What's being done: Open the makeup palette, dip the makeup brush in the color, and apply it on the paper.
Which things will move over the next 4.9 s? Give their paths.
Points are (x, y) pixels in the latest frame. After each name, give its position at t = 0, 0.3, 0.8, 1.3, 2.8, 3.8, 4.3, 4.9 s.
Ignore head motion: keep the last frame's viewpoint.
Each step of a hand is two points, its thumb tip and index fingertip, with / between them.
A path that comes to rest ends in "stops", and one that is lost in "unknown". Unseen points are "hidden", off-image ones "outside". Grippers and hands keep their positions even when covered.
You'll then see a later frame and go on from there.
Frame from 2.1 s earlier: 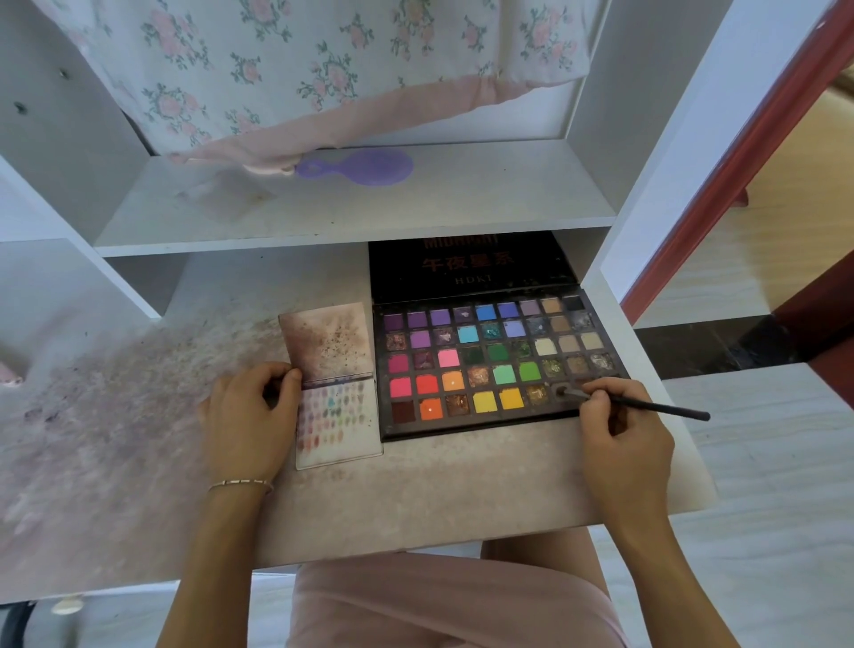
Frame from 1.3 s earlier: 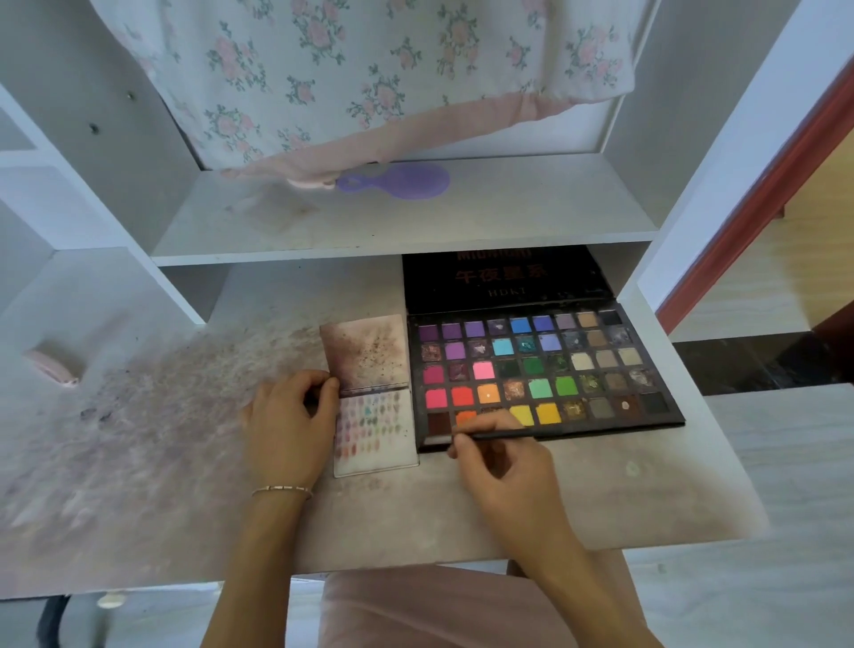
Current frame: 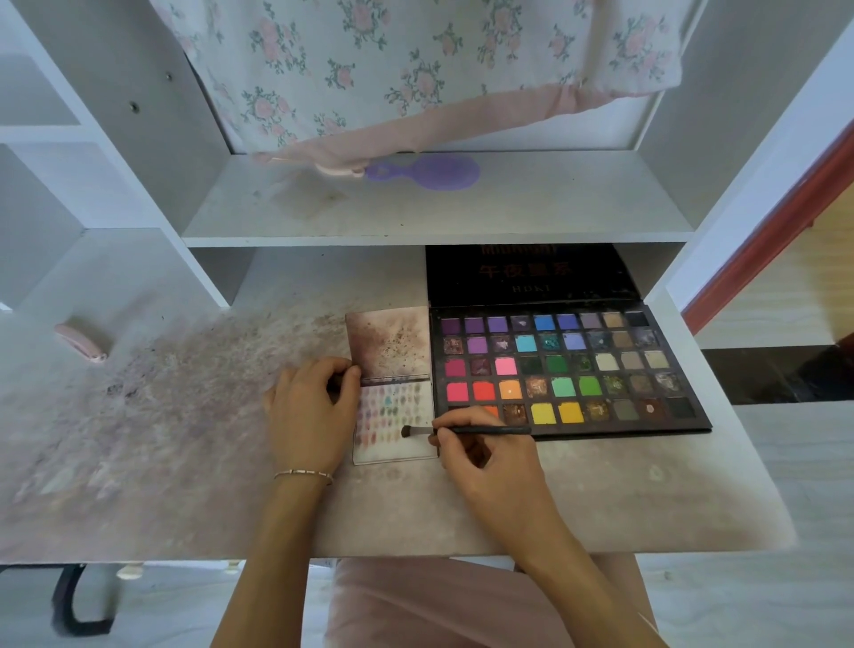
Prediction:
black makeup brush: (467, 430) (474, 427) (599, 427) (724, 450) (563, 450) (475, 441) (474, 438) (532, 435)
right hand: (437, 431)/(427, 430) (442, 425)/(432, 425) (554, 416)/(544, 408) (677, 420)/(678, 408) (518, 440)/(512, 434) (443, 441)/(438, 443) (441, 439)/(438, 440) (492, 417)/(473, 403)

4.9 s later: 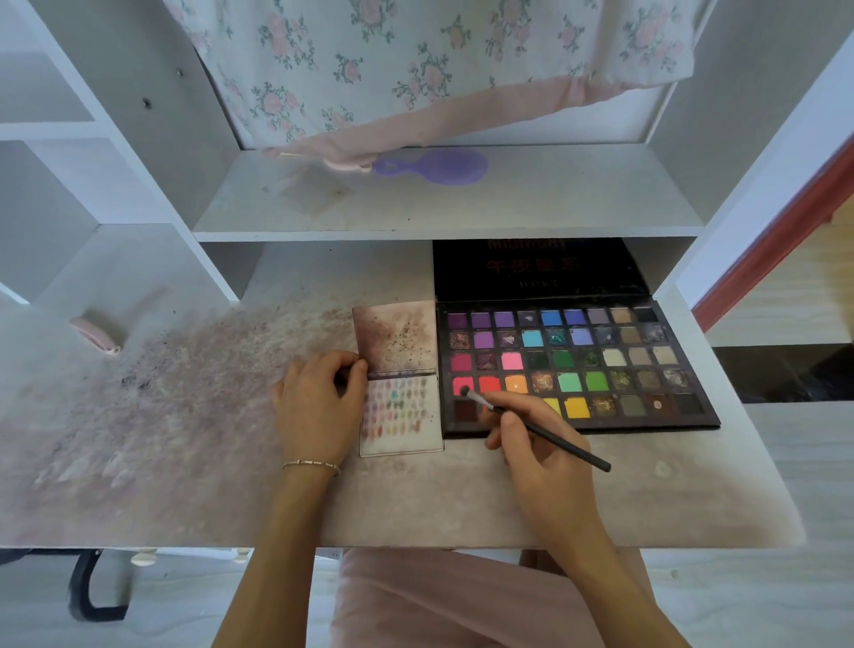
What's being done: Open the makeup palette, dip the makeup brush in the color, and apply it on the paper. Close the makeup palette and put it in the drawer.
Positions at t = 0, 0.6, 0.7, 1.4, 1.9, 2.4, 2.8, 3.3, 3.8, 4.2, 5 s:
black makeup brush: (536, 429) (750, 453) (769, 453) (755, 455) (586, 432) (490, 423) (487, 423) (487, 426) (526, 409) (543, 400) (339, 344)
small paper swatch booklet: (399, 377) (395, 376) (394, 377) (393, 376) (395, 377) (399, 378) (398, 377) (398, 377) (398, 376) (399, 412) (294, 366)
left hand: (355, 357)/(361, 360) (355, 360)/(360, 361) (356, 360)/(358, 361) (356, 361)/(359, 362) (355, 361)/(361, 363) (355, 360)/(362, 364) (356, 359)/(361, 363) (356, 359)/(361, 362) (360, 355)/(364, 347) (359, 359)/(379, 392) (272, 370)/(276, 336)
right hand: (497, 411)/(478, 397) (711, 417)/(708, 410) (728, 418)/(730, 413) (709, 418)/(708, 416) (535, 423)/(538, 421) (459, 421)/(452, 422) (455, 426)/(448, 424) (456, 427)/(449, 428) (491, 403)/(481, 399) (513, 391)/(496, 406) (321, 341)/(328, 344)

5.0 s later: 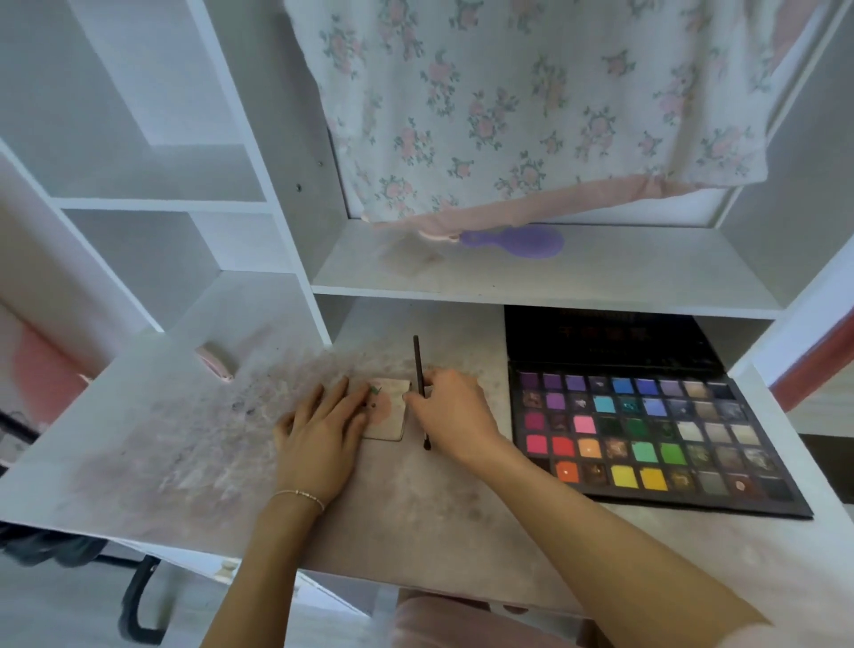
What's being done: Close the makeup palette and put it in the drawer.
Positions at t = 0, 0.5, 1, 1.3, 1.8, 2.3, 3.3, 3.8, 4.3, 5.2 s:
black eyeshadow palette: (635, 401) (635, 401) (619, 416) (563, 465) (549, 467) (543, 482) (563, 489) (550, 446) stops
black makeup brush: (422, 391) (401, 386) stops
small paper swatch booklet: (378, 408) (365, 401) (367, 401) (367, 398) (360, 380) stops
white desk drawer: hidden hidden hidden hidden hidden hidden (520, 618) (520, 618) (521, 613) outside
left hand: (360, 409)/(364, 378) (347, 407)/(346, 388) (354, 407)/(348, 383) (355, 403)/(348, 380) (431, 437)/(426, 403) (446, 444)/(430, 399) (491, 530)/(470, 474) (515, 550)/(501, 481) (508, 553)/(498, 488) (504, 538)/(496, 479)
right hand: (407, 387)/(411, 390) (468, 373)/(471, 341) (509, 404)/(512, 371) (440, 456)/(450, 412) (600, 404)/(616, 370) (624, 393)/(625, 390) (650, 527)/(638, 482) (594, 535)/(585, 488) (502, 581)/(495, 628) outside

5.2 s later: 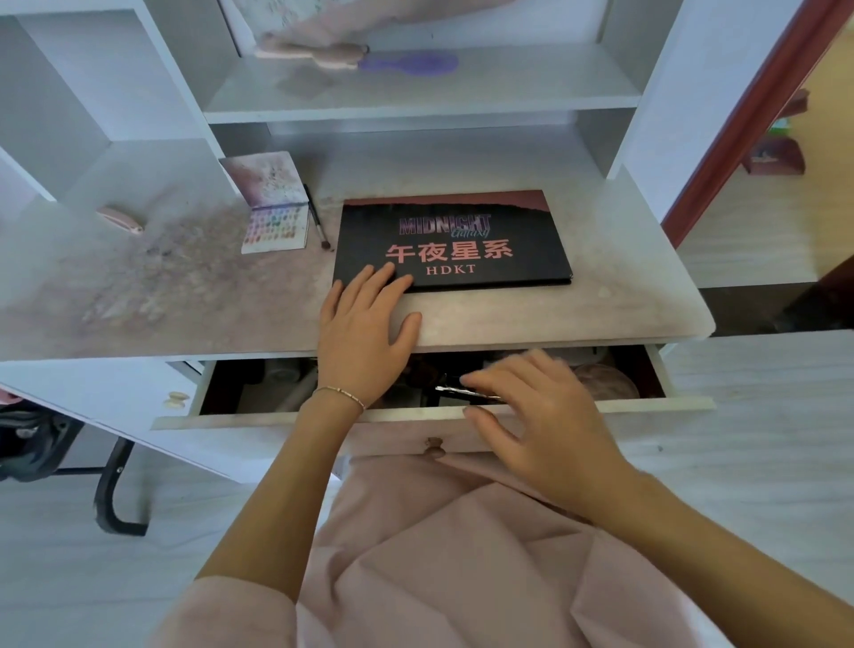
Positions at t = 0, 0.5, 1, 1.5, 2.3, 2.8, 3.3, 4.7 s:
black eyeshadow palette: (451, 240) (451, 240) (451, 240) (455, 311) (413, 420) (355, 420) (418, 409) hidden
white desk drawer: (434, 401) (439, 424) (440, 435) (440, 435) (440, 435) (440, 435) (440, 435) (434, 386)
left hand: (412, 308)/(404, 266) (410, 309)/(405, 266) (412, 309)/(406, 266) (367, 326)/(362, 332) (271, 407)/(291, 393) (234, 412)/(257, 426) (322, 405)/(306, 386) (379, 434)/(392, 398)
right hand: (464, 400)/(459, 379) (468, 458)/(474, 458) (493, 311)/(478, 292) (506, 341)/(501, 328) (367, 407)/(352, 346) (309, 450)/(292, 400) (387, 473)/(382, 436) (493, 431)/(455, 403)

